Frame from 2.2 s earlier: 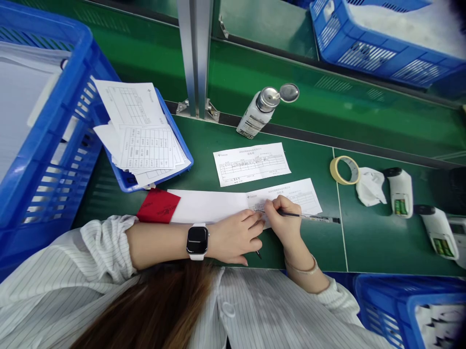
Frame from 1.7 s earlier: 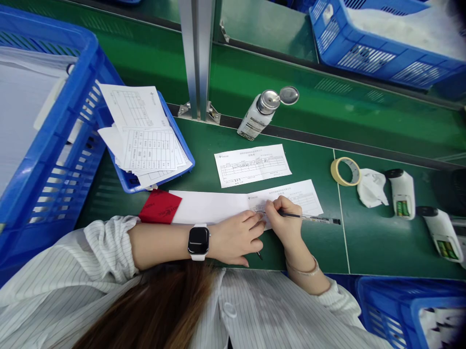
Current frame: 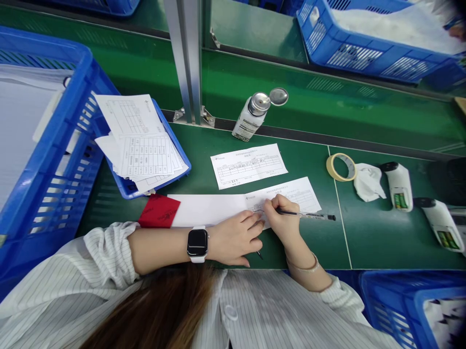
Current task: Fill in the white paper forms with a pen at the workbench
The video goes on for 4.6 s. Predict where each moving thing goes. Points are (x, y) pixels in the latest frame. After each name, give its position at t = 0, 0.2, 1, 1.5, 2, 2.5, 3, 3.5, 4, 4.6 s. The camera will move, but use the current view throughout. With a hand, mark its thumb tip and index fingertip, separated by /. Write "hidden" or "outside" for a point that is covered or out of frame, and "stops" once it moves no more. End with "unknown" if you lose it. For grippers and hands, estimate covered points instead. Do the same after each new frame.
clear pen with black grip: (299, 214) (299, 214) (313, 210) (307, 210) (303, 212) stops
right hand: (267, 201)/(279, 214) (267, 201)/(279, 214) (274, 199)/(288, 211) (272, 199)/(285, 211) stops

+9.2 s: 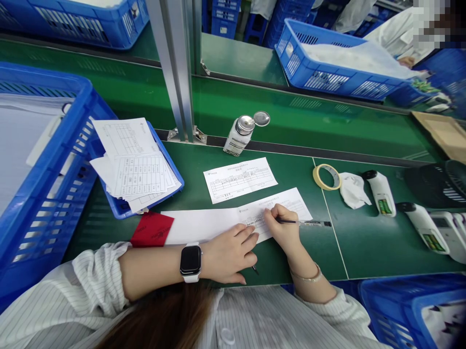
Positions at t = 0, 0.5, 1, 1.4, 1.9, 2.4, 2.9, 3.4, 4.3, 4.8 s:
clear pen with black grip: (298, 222) (298, 222) (299, 222) (299, 222) (299, 222) (313, 215) (305, 224) (306, 222) (310, 223) (300, 217)
right hand: (267, 210)/(278, 223) (267, 211)/(278, 223) (267, 210)/(278, 222) (268, 211)/(279, 223) (268, 211)/(280, 222) (280, 205)/(293, 217) (273, 204)/(274, 209) (268, 205)/(275, 212) (267, 207)/(278, 218) (266, 208)/(278, 220)

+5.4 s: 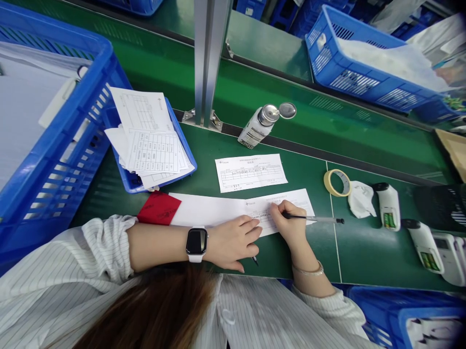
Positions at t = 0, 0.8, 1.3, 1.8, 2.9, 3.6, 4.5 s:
clear pen with black grip: (307, 218) (311, 219) (311, 218) (309, 218) (316, 219) (312, 218) (312, 218)

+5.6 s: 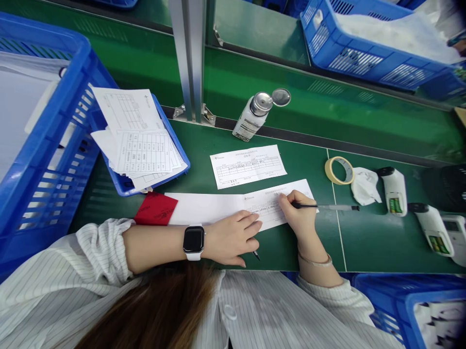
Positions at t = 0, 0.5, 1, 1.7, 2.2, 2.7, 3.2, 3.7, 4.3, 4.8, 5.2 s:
clear pen with black grip: (317, 207) (317, 206) (324, 210) (321, 206) (318, 207) (321, 206) (321, 206) (319, 206) (320, 207) (337, 204) (326, 203)
right hand: (281, 196)/(291, 208) (281, 196)/(290, 208) (287, 195)/(295, 208) (284, 195)/(293, 208) (283, 196)/(292, 208) (285, 196)/(294, 208) (285, 196)/(294, 208) (284, 196)/(293, 208) (286, 196)/(295, 208) (296, 193)/(305, 206) (289, 194)/(299, 206)

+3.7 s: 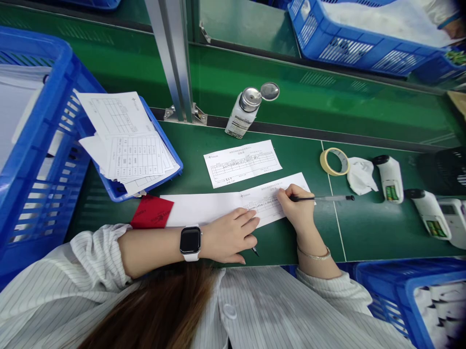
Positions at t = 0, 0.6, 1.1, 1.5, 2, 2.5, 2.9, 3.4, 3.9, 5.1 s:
clear pen with black grip: (315, 199) (315, 200) (332, 195) (322, 195) (321, 197) (320, 197) (321, 198) (340, 219) (306, 229) (301, 230)
right hand: (280, 191)/(290, 202) (282, 191)/(291, 202) (291, 187)/(301, 200) (285, 189)/(296, 200) (285, 189)/(295, 200) (286, 190)/(296, 201) (286, 189)/(296, 201) (294, 194)/(303, 210) (267, 214)/(279, 229) (263, 214)/(274, 228)

